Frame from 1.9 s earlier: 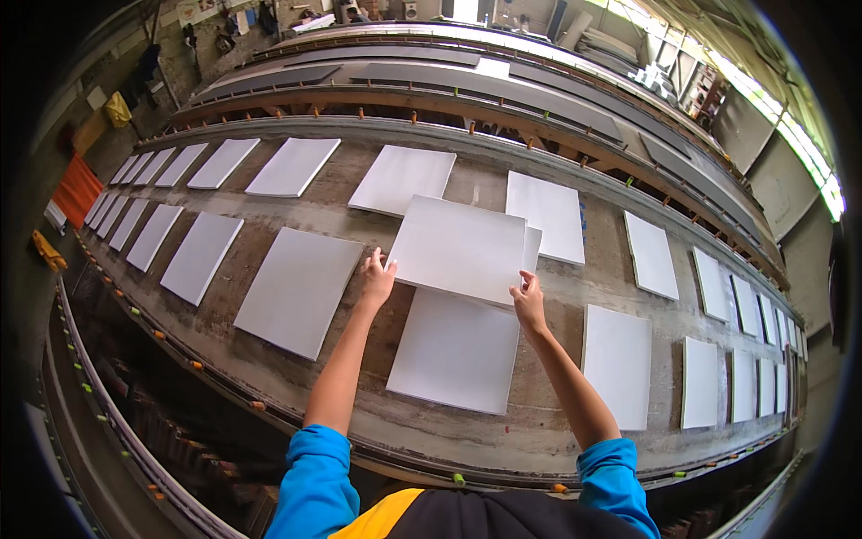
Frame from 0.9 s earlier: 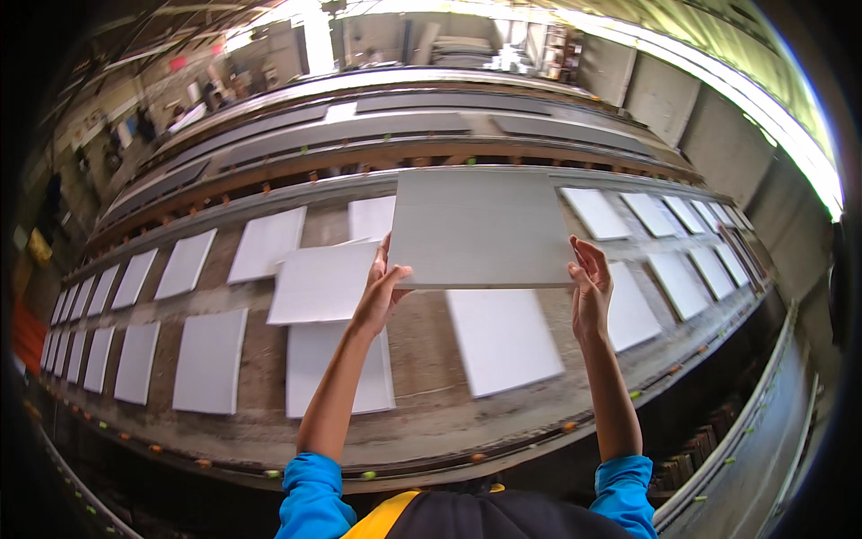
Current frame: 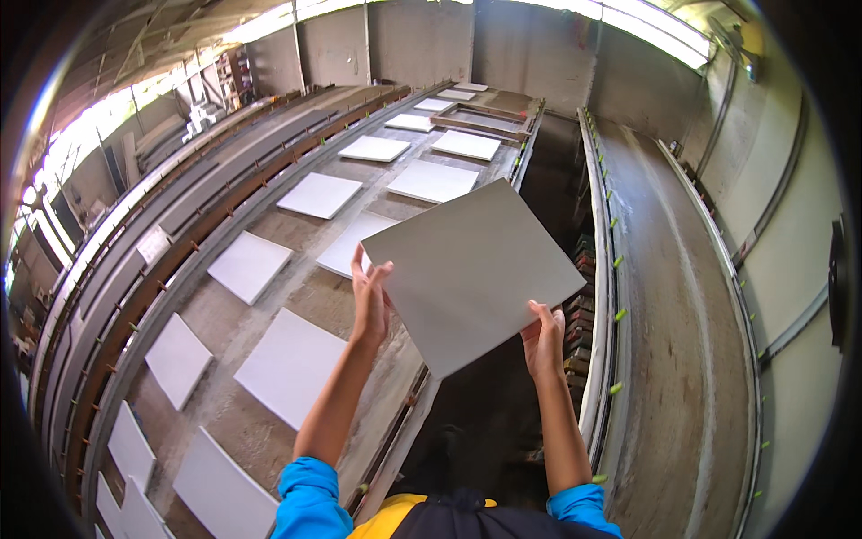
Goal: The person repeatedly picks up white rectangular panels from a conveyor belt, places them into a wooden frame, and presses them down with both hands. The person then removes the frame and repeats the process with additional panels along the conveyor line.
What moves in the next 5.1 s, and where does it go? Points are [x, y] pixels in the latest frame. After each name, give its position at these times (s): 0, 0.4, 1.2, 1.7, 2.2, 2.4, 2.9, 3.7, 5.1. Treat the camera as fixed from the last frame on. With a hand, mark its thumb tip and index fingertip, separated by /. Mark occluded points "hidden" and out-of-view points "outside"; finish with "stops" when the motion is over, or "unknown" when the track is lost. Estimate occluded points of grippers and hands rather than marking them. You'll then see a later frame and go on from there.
white rectangular panel: [471, 274] [490, 204] [536, 139] [519, 121] [511, 113] [500, 113] [479, 123] [483, 128] [483, 130]
left hand: [390, 267]/[361, 247] [420, 190]/[419, 185] [512, 133]/[510, 135] [514, 123]/[492, 112] [500, 111]/[487, 108] [490, 113]/[479, 112] [483, 135]/[476, 130] stops
right hand: [537, 300]/[538, 292] [546, 212]/[543, 206] [565, 141]/[562, 143] [541, 126]/[541, 129] [529, 112]/[524, 115] [515, 109]/[510, 109] [492, 109]/[486, 109] [486, 120]/[479, 121] [485, 122]/[479, 120]

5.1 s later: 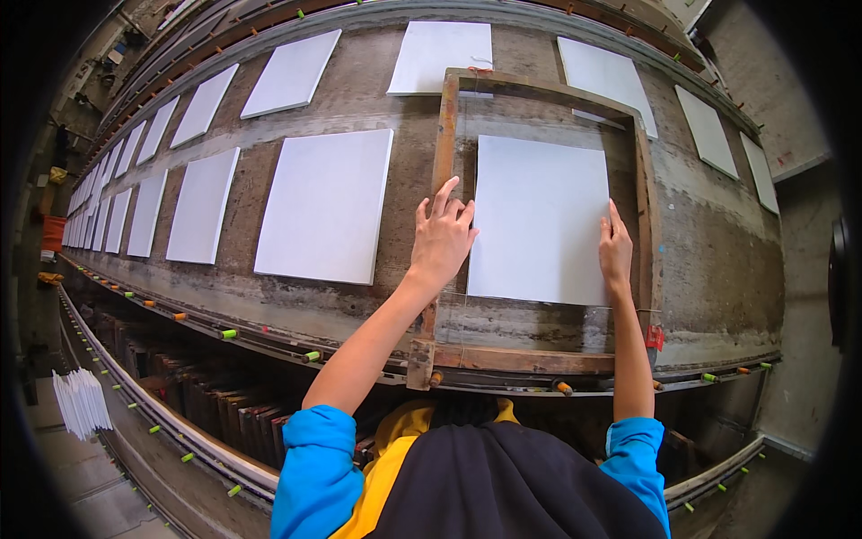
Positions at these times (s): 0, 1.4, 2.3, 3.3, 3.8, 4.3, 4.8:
left hand: [475, 232]/[471, 208] [468, 231]/[468, 215] [535, 200]/[509, 154] [522, 187]/[492, 146] [537, 265]/[529, 228] [521, 187]/[495, 145] [521, 175]/[487, 140]
right hand: [606, 218]/[613, 199] [583, 224]/[605, 209] [576, 228]/[591, 200] [573, 166]/[596, 148] [543, 256]/[565, 223] [573, 198]/[587, 168] [542, 178]/[547, 147]

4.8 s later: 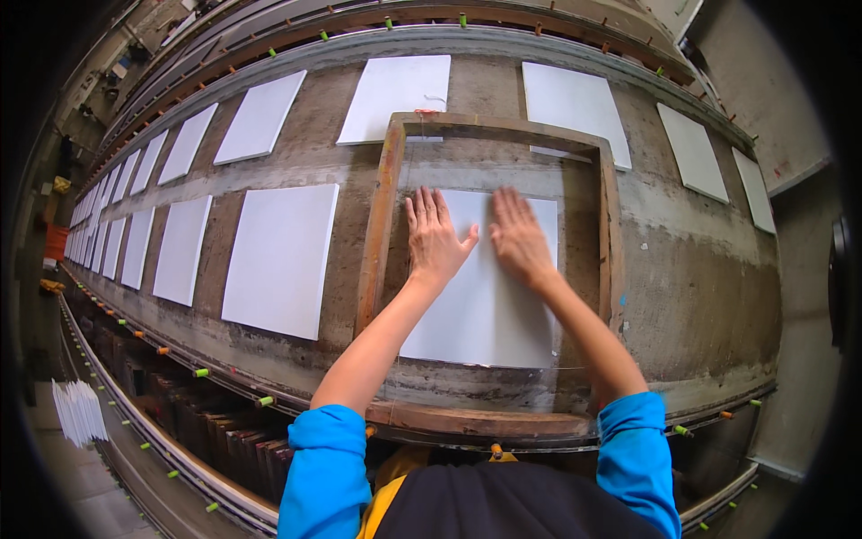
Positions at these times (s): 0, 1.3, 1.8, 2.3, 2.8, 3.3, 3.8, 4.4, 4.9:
wooden frame: [493, 272] [493, 272] [493, 272] [493, 272] [493, 272] [493, 272] [495, 280] [552, 251] [711, 271]
left hand: [472, 224]/[436, 189] [477, 317]/[474, 273] [473, 313]/[464, 270] [434, 356]/[403, 282] [479, 241]/[445, 188] [479, 242]/[462, 186] [391, 262]/[364, 238] [411, 199]/[369, 167] [636, 206]/[589, 159]
right hand: [495, 226]/[502, 192] [515, 308]/[530, 272] [480, 312]/[494, 274] [525, 368]/[549, 312] [531, 232]/[550, 200] [531, 234]/[538, 199] [596, 297]/[627, 280] [686, 259]/[710, 243] [769, 284]/[781, 275]

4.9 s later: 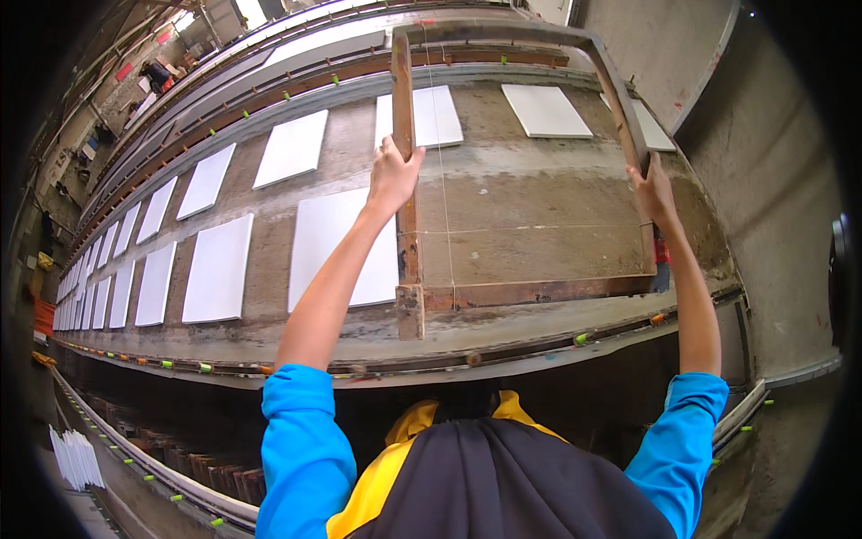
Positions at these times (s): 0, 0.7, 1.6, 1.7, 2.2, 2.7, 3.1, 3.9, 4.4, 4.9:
wooden frame: [523, 170] [526, 231] [526, 231] [525, 228] [486, 214] stops
left hand: [422, 149]/[387, 137] [446, 224]/[415, 212] [443, 228]/[415, 216] [446, 225]/[417, 214] [260, 302]/[259, 282] [256, 458]/[251, 455] [343, 439]/[344, 438] [230, 416]/[234, 417] [181, 409]/[186, 412] [151, 404]/[155, 405]
right hand: [631, 166]/[649, 155] [604, 223]/[618, 206] [602, 232]/[615, 216] [603, 230]/[618, 211] [396, 210]/[391, 183] [268, 438]/[268, 437] [340, 406]/[343, 403] [249, 389]/[252, 386] [182, 377]/[185, 376] [151, 376]/[154, 375]

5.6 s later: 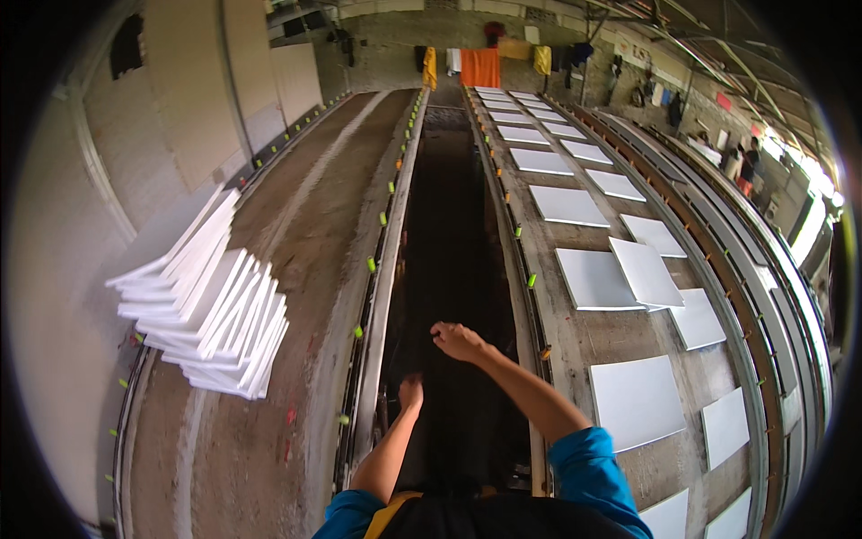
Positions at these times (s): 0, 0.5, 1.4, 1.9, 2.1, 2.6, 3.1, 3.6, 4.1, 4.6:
white rectangular panel: [645, 272] [645, 272] [644, 283] [655, 282] [675, 295] [623, 530] outside hidden hidden hidden
left hand: [419, 375]/[420, 374] [483, 255]/[488, 252] [611, 261]/[614, 251] [624, 258]/[628, 252] [647, 262]/[651, 262] [683, 466]/[669, 495] outside unknown
right hand: [438, 341]/[437, 331] [575, 322]/[569, 311] [648, 325]/[646, 334] [655, 317]/[654, 320] [666, 333]/[668, 335] outside outside unknown

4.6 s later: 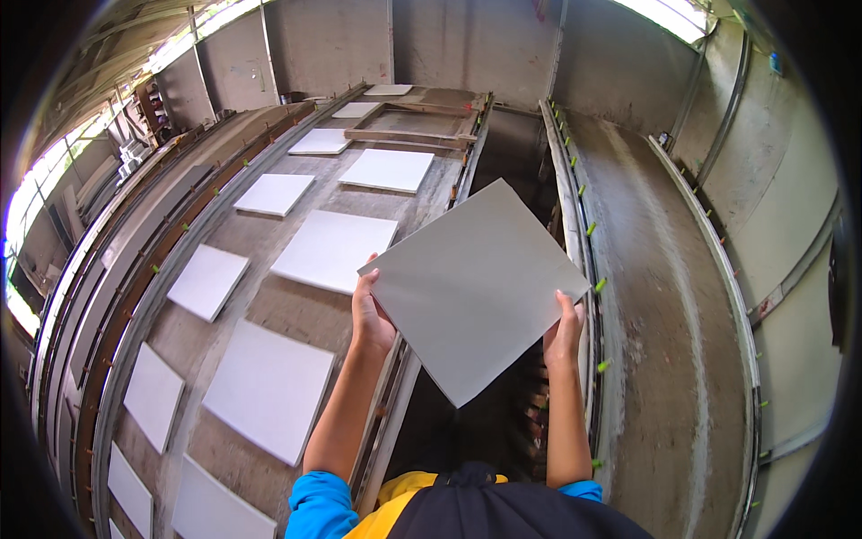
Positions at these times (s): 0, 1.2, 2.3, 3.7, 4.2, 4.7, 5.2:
white rectangular panel: [474, 288] [491, 120] [420, 122] [419, 136] stops
left hand: [377, 272]/[379, 253] [449, 118]/[444, 117] [401, 148]/[384, 148] [414, 149]/[409, 148] stops
right hand: [561, 293]/[562, 283] [522, 126]/[519, 128] [427, 101]/[420, 98] [416, 121]/[408, 120] [416, 125]/[410, 121] stops

